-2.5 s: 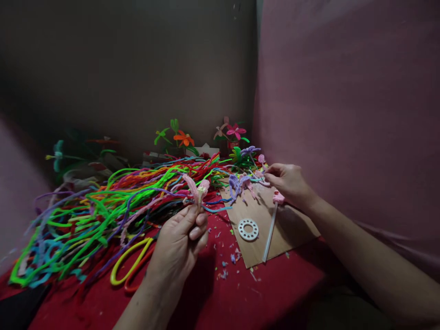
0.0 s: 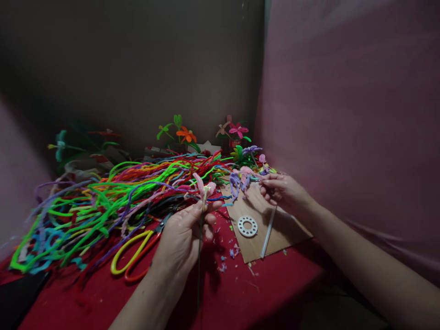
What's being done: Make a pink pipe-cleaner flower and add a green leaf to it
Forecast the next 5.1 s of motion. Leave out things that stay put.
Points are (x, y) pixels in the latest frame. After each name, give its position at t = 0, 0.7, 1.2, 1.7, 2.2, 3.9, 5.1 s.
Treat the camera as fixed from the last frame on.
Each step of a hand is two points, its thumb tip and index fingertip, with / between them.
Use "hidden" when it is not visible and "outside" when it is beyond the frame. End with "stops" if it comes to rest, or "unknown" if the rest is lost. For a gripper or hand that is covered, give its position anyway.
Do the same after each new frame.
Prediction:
pink pipe-cleaner flower on wire stem: (204, 192) (221, 200) (227, 203) (221, 198) (221, 195) (189, 188) (191, 190)
pink hot glue gun: (286, 195) (286, 195) (286, 195) (286, 195) (285, 193) (242, 194) (240, 199)
pink pipe-cleaner petal: (247, 172) (231, 195) (240, 201) (242, 208) (246, 199) (200, 187) (199, 190)
left hand: (207, 206)/(212, 197) (220, 210)/(224, 223) (224, 217)/(225, 230) (220, 210)/(224, 220) (222, 209)/(222, 223) (192, 196)/(196, 208) (194, 197)/(198, 209)
right hand: (261, 183)/(262, 184) (228, 235)/(225, 223) (239, 208)/(238, 208) (246, 207)/(243, 209) (284, 198)/(279, 188) (246, 209)/(228, 194) (236, 212)/(224, 196)

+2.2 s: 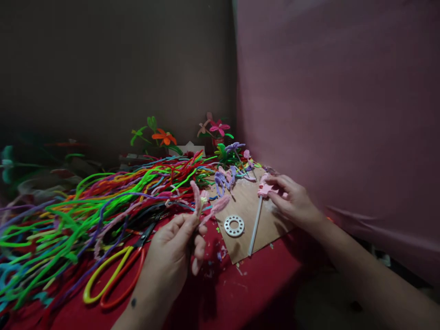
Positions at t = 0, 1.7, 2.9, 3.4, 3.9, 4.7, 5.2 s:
pink pipe-cleaner flower on wire stem: (199, 200) (164, 197) (167, 199) (167, 199) (161, 198) (171, 197) (177, 200)
pink hot glue gun: (267, 189) (220, 198) (214, 204) (215, 205) (231, 200) (263, 187) (263, 190)
pink pipe-cleaner petal: (221, 204) (184, 193) (184, 196) (184, 196) (181, 192) (190, 192) (196, 192)
left hand: (201, 215)/(204, 229) (169, 205)/(175, 217) (172, 206)/(178, 218) (172, 207)/(177, 218) (167, 206)/(173, 216) (177, 206)/(180, 217) (182, 209)/(188, 222)
right hand: (267, 194)/(262, 184) (224, 213)/(210, 197) (214, 218)/(205, 199) (216, 218)/(207, 198) (234, 216)/(224, 201) (269, 190)/(270, 187) (188, 214)/(186, 219)

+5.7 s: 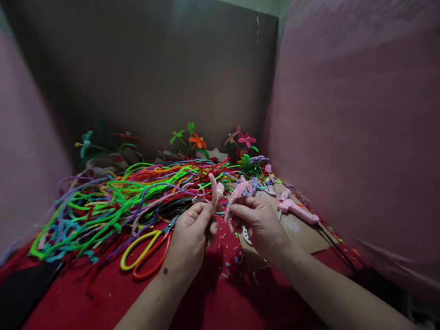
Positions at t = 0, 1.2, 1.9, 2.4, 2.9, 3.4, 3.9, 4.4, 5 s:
pink pipe-cleaner flower on wire stem: (217, 192) (223, 198) (228, 199) (227, 199) (206, 186) (211, 189) stops
pink pipe-cleaner petal: (238, 192) (234, 192) (238, 191) (238, 193) (216, 178) (221, 183) stops
left hand: (217, 203)/(217, 215) (223, 209)/(227, 216) (228, 214)/(233, 230) (225, 212)/(228, 224) (215, 202)/(209, 199) (215, 204)/(214, 204) (216, 205)/(216, 206) stops
right hand: (229, 207)/(231, 211) (224, 214)/(221, 214) (230, 215)/(228, 215) (228, 215)/(226, 210) (245, 200)/(244, 202) (258, 192)/(257, 195) (253, 198)/(254, 196) (259, 194)/(262, 199) (247, 181)/(247, 184)

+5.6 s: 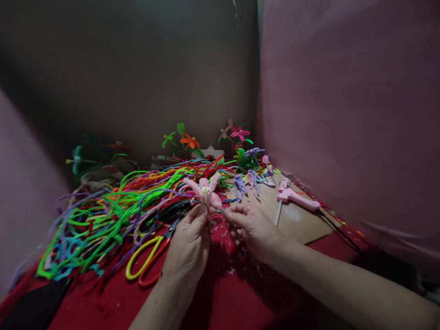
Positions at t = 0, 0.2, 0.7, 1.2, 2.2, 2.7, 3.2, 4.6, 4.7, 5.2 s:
pink pipe-cleaner flower on wire stem: (204, 191) (205, 192) (216, 194) (219, 195) (218, 194) (211, 191) (190, 188) (195, 191) stops
pink hot glue gun: (291, 195) (291, 195) (291, 195) (291, 195) (288, 190) (296, 182) (256, 193) (243, 200) stops
pink pipe-cleaner petal: (214, 181) (213, 184) (226, 186) (230, 188) (229, 189) (221, 184) (198, 178) (203, 181) stops
pink pipe-cleaner petal: (215, 200) (214, 207) (222, 202) (226, 206) (230, 198) (225, 193) (204, 188) (205, 193) stops
left hand: (215, 208)/(213, 204) (214, 208)/(213, 209) (219, 208)/(223, 213) (223, 210)/(227, 218) (220, 211)/(222, 219) (215, 208)/(215, 215) (195, 200)/(199, 205) (201, 203)/(203, 209) stops
right hand: (224, 213)/(228, 218) (217, 231)/(222, 230) (223, 215)/(221, 211) (231, 209)/(229, 211) (296, 200)/(291, 187) (297, 192)/(292, 178) (259, 213)/(244, 209) (241, 215)/(224, 197) stops

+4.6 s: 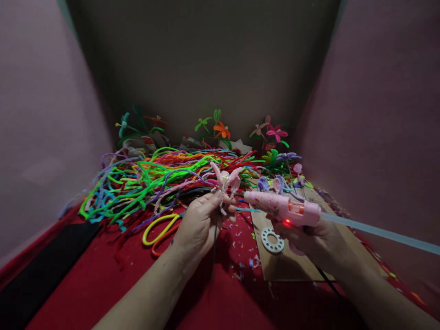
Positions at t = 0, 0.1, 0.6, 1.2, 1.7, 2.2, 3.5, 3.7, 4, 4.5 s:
pink pipe-cleaner flower on wire stem: (225, 181) (225, 181) (225, 181) (226, 179) (230, 179) (231, 178) (251, 194) (255, 196) (259, 199) (260, 200)
pink hot glue gun: (287, 208) (288, 208) (290, 209) (289, 207) (327, 214) (321, 209) (334, 219) stops
pink pipe-cleaner petal: (234, 185) (235, 185) (235, 186) (235, 185) (239, 185) (241, 184) (267, 195) (268, 201) stops
left hand: (228, 195)/(229, 202) (228, 195)/(229, 202) (228, 195)/(229, 202) (228, 195)/(229, 201) (233, 198)/(233, 200) (238, 199)/(234, 202) (250, 214)/(255, 224) (251, 216)/(255, 227) (259, 220)/(257, 233) (258, 219)/(258, 230)
right hand: (274, 222)/(254, 196) (275, 222)/(255, 196) (274, 222)/(255, 196) (277, 221)/(256, 196) (329, 224)/(324, 217) (321, 217)/(319, 203) (273, 208)/(272, 215) (272, 209)/(271, 215) (273, 206)/(270, 216) (270, 204)/(269, 215)

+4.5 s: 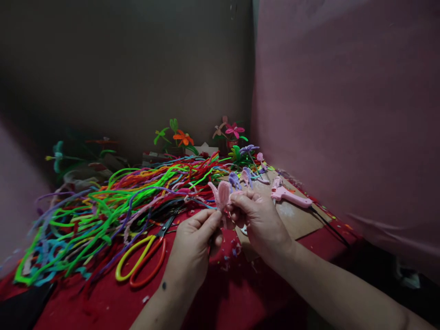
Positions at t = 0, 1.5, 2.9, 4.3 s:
pink pipe-cleaner flower on wire stem: (223, 196) (222, 200) (198, 188) (206, 191)
pink pipe-cleaner petal: (232, 196) (227, 202) (195, 185) (203, 189)
left hand: (225, 213)/(228, 222) (223, 220)/(223, 221) (205, 209)/(206, 211) (216, 210)/(215, 213)
right hand: (231, 197)/(232, 207) (235, 194)/(235, 206) (243, 172)/(244, 172) (239, 191)/(238, 184)

